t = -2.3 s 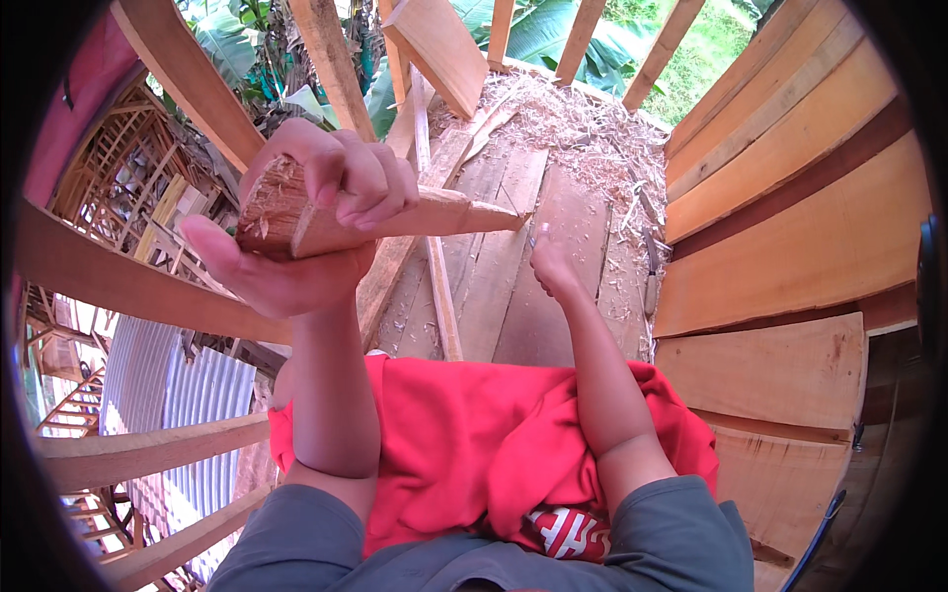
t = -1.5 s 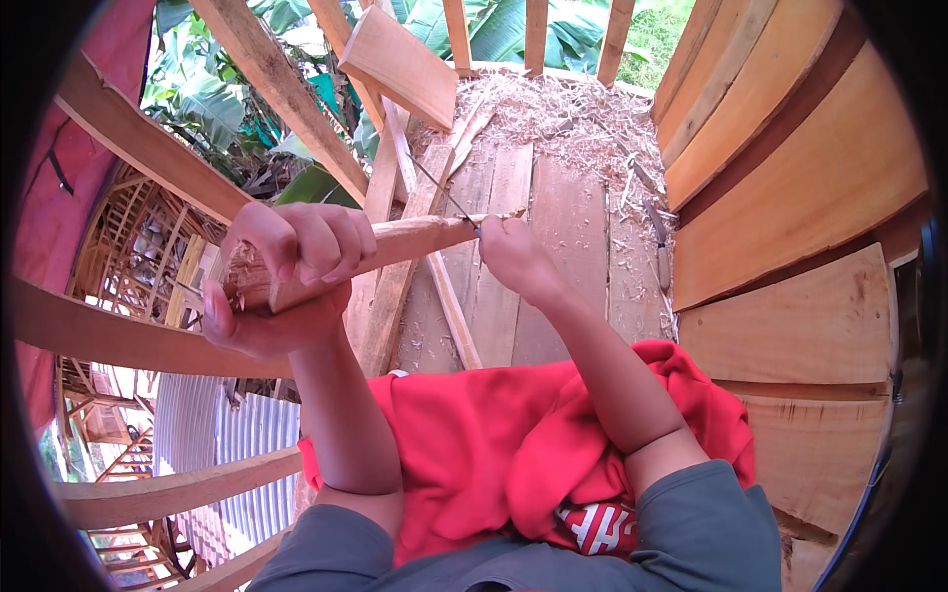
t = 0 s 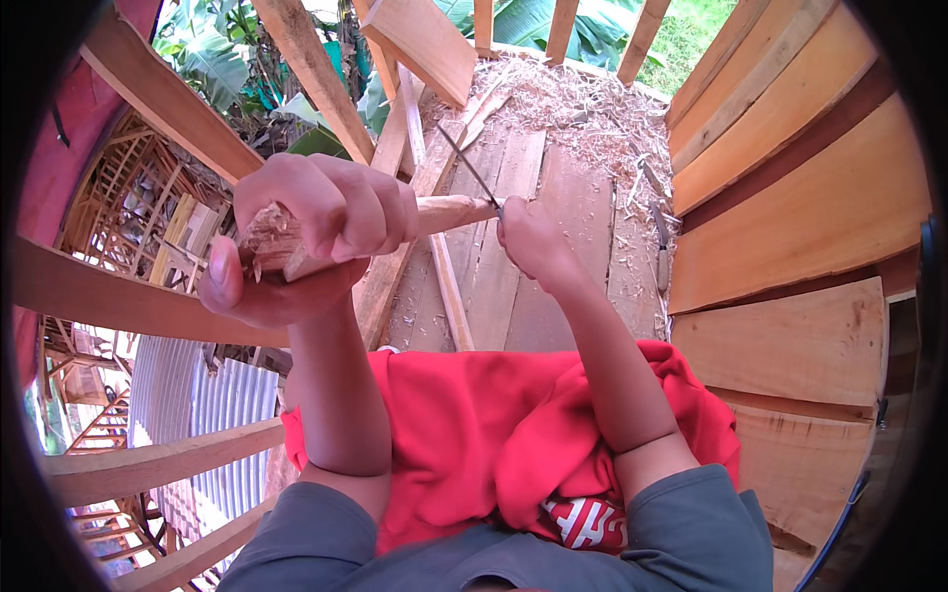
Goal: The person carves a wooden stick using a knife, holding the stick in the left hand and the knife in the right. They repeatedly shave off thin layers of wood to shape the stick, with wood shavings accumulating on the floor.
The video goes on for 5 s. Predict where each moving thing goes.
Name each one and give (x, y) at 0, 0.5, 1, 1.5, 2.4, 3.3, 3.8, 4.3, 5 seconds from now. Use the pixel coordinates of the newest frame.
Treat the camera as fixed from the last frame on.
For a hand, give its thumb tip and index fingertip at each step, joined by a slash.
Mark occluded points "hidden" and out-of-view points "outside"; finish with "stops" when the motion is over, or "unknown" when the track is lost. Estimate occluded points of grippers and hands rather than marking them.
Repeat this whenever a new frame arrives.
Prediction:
carved wooden stick: (412, 218) (379, 214) (392, 208) (412, 207) (353, 199) (277, 197) (251, 217) stops
carving knife: (489, 195) (483, 202) (511, 200) (530, 200) (517, 203) (530, 285) (471, 314) (454, 269) (463, 261)
left hand: (215, 261)/(305, 253) (190, 249)/(279, 226) (202, 245)/(284, 229) (215, 248)/(295, 234) (192, 228)/(259, 208) (132, 292)/(163, 242) (125, 312)/(148, 263) unknown
right hand: (514, 206)/(508, 237) (516, 203)/(510, 232) (534, 205)/(527, 233) (530, 208)/(525, 240) (525, 206)/(524, 238) (547, 278)/(544, 270) (490, 311)/(482, 302) (473, 281)/(470, 273) (494, 279)/(487, 270)

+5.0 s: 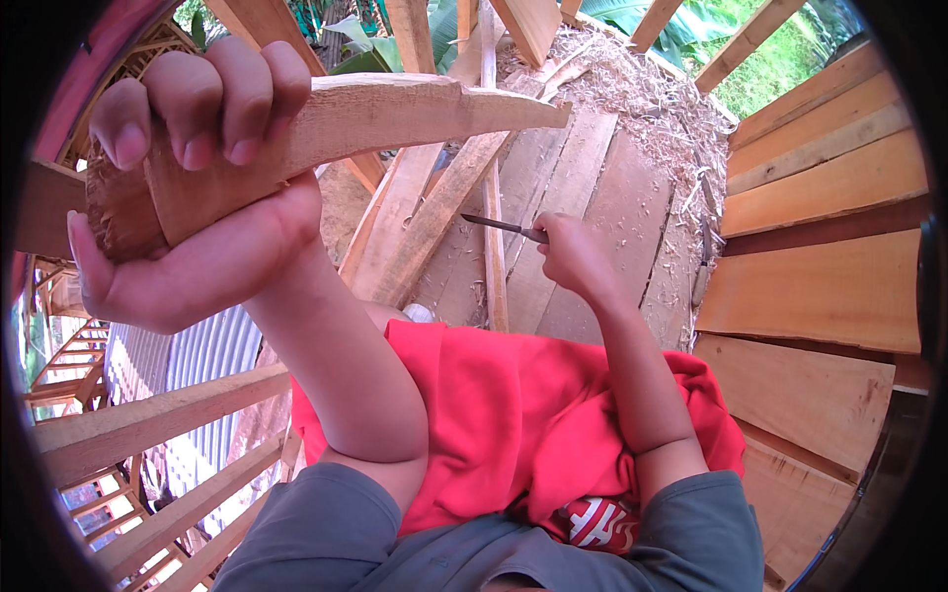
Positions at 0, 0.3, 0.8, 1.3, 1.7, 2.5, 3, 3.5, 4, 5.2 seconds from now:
carved wooden stick: (341, 118) (339, 115) (480, 126) (518, 126) (563, 157) (580, 173) (575, 173) (580, 156) (552, 155) (576, 169)
carving knife: (515, 229) (549, 278) (621, 173) (566, 162) (555, 160) (572, 168) (564, 164) (598, 183) (591, 186) (598, 176)
left hand: (86, 256)/(128, 175) (85, 250)/(127, 171) (212, 84)/(336, 55) (221, 59)/(335, 52) (234, 102)/(370, 89) (244, 85)/(405, 85) (242, 119)/(397, 125) (263, 57)/(409, 85) (246, 92)/(375, 97) (276, 62)/(446, 101)
right hand: (544, 257)/(539, 245) (587, 270)/(576, 255) (624, 194)/(626, 211) (576, 182)/(574, 208) (571, 177)/(570, 197) (582, 185)/(580, 200) (579, 188)/(576, 199) (601, 193)/(600, 211) (594, 195)/(598, 199) (610, 185)/(599, 202)

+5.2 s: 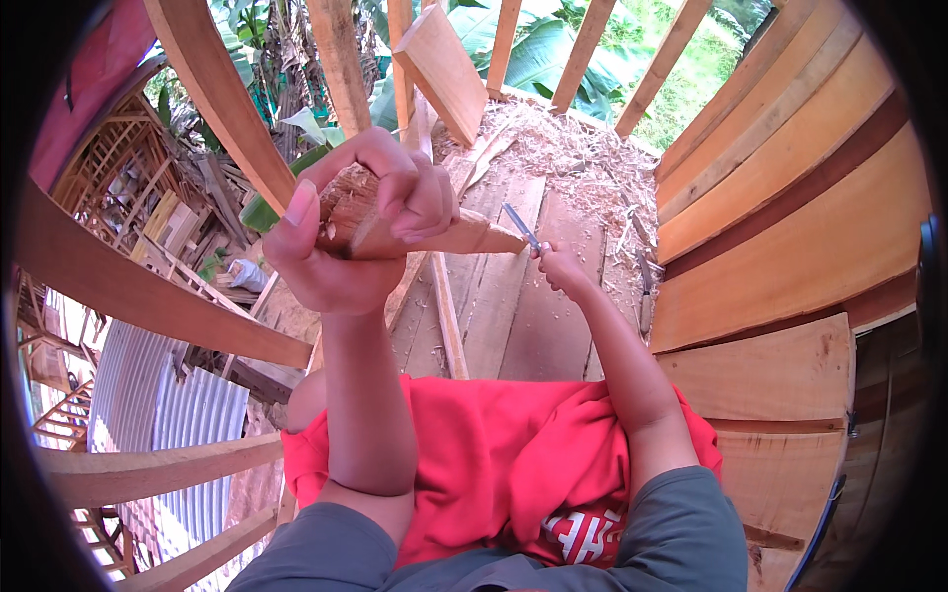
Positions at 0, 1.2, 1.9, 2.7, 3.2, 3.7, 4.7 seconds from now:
carved wooden stick: (444, 235) (441, 220) (458, 243) (458, 251) (449, 252) (465, 254) (487, 255)
carving knife: (529, 237) (642, 158) (588, 297) (590, 318) stops
left hand: (287, 196)/(373, 207) (263, 200)/(340, 207) (292, 191)/(367, 196) (288, 192)/(354, 198) (277, 199)/(337, 200) (272, 202)/(325, 201) (280, 204)/(334, 202)
right hand: (541, 242)/(535, 259) (627, 173)/(617, 202) (590, 320)/(595, 310) unknown

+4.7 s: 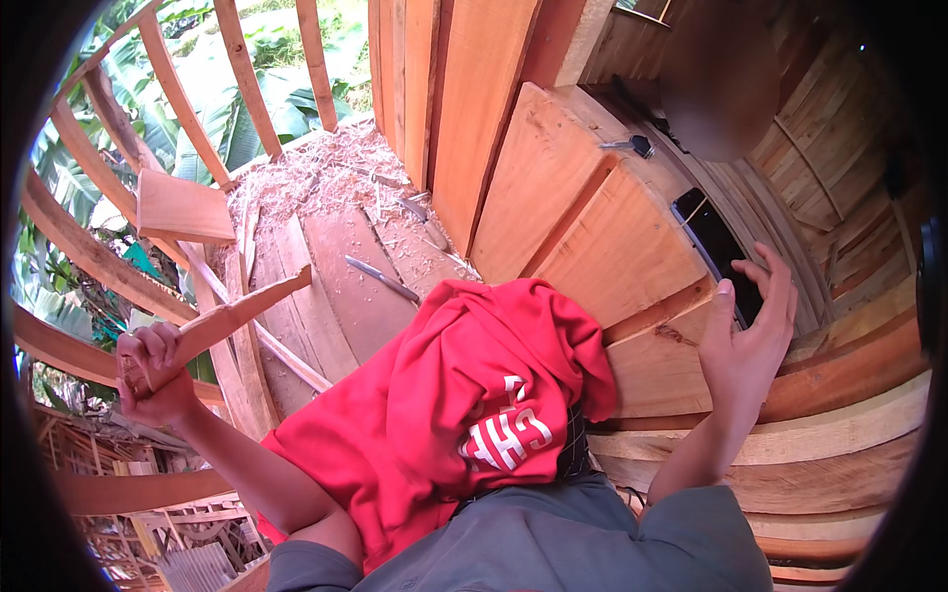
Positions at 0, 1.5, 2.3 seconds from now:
carving knife: (385, 280) (380, 266) (369, 261)
right hand: (732, 284)/(759, 245) (388, 299)/(394, 289) (381, 286)/(388, 278)

